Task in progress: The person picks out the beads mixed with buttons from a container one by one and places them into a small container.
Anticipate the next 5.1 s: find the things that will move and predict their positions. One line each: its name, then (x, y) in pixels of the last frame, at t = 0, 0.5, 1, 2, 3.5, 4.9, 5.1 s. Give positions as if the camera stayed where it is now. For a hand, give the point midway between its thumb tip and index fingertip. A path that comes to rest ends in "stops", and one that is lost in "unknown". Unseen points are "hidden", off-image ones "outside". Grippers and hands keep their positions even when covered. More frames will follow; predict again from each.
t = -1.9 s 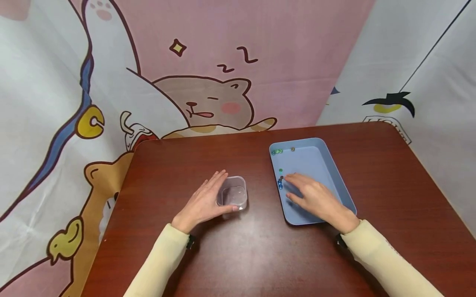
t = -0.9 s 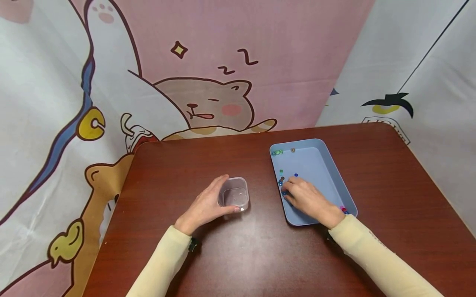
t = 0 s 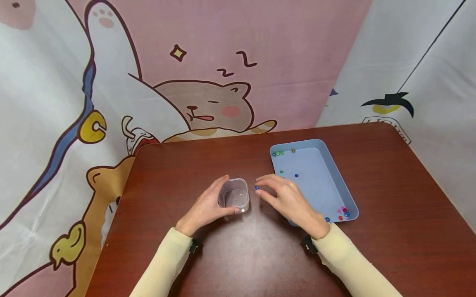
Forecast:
blue bead: (257, 188) (237, 196) (237, 194) stops
amber bead: (293, 151) (293, 151) (293, 151) (293, 151) (294, 154) (283, 152) (276, 158)
right hand: (261, 190) (242, 197) (242, 195) (301, 156) (299, 154) (287, 155) (280, 161)

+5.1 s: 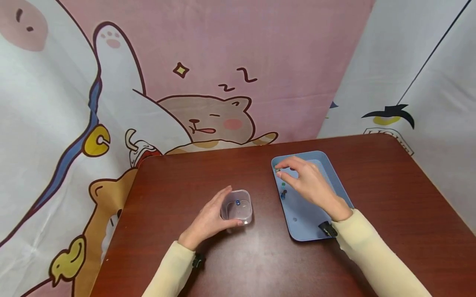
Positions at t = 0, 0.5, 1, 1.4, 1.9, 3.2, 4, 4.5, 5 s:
amber bead: (277, 170) (258, 186) (244, 197) (242, 204) (243, 206) (235, 204) stops
right hand: (282, 173) (262, 189) (247, 200) (245, 206) (247, 206) (297, 162) (290, 167) stops

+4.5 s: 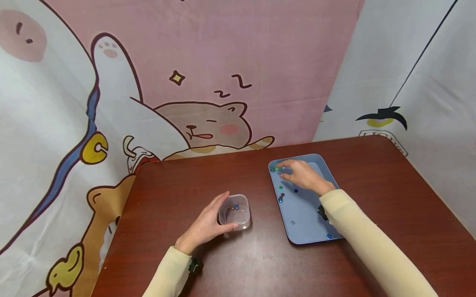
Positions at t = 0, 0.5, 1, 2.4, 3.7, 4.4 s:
light green bead: (280, 169) (280, 169) (280, 170) (282, 164) (258, 184) (245, 199)
right hand: (284, 172) (283, 171) (286, 171) (287, 166) (262, 186) (249, 202)

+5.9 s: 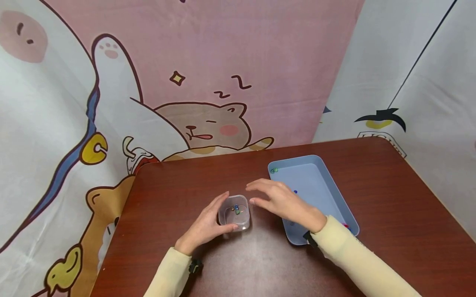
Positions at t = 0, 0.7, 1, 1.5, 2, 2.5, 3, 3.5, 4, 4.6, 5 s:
right hand: (253, 196) (275, 174) (280, 169) (283, 167) (282, 169) (281, 171) (280, 172) (281, 173) (282, 174) (285, 171) (284, 167)

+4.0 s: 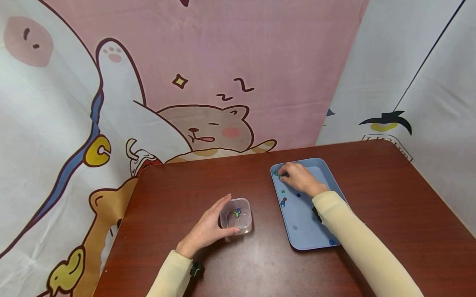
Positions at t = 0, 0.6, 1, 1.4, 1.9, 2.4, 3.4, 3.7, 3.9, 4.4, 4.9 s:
light green bead: (280, 176) (282, 172) (282, 169) (278, 172) (270, 179) (259, 189) (245, 209) (244, 210) (244, 212) (241, 217) (241, 217)
right hand: (285, 177) (287, 174) (287, 170) (285, 173) (276, 182) (265, 192) (249, 211) (249, 213) (249, 213) (253, 212) (273, 198)

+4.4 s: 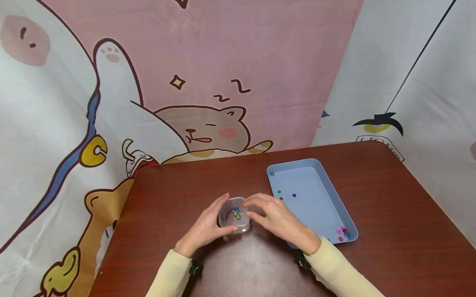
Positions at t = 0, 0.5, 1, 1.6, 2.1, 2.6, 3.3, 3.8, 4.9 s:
right hand: (250, 211) (269, 198) (283, 177) (283, 173) (282, 173) (280, 174) (278, 175) (278, 177) (277, 179)

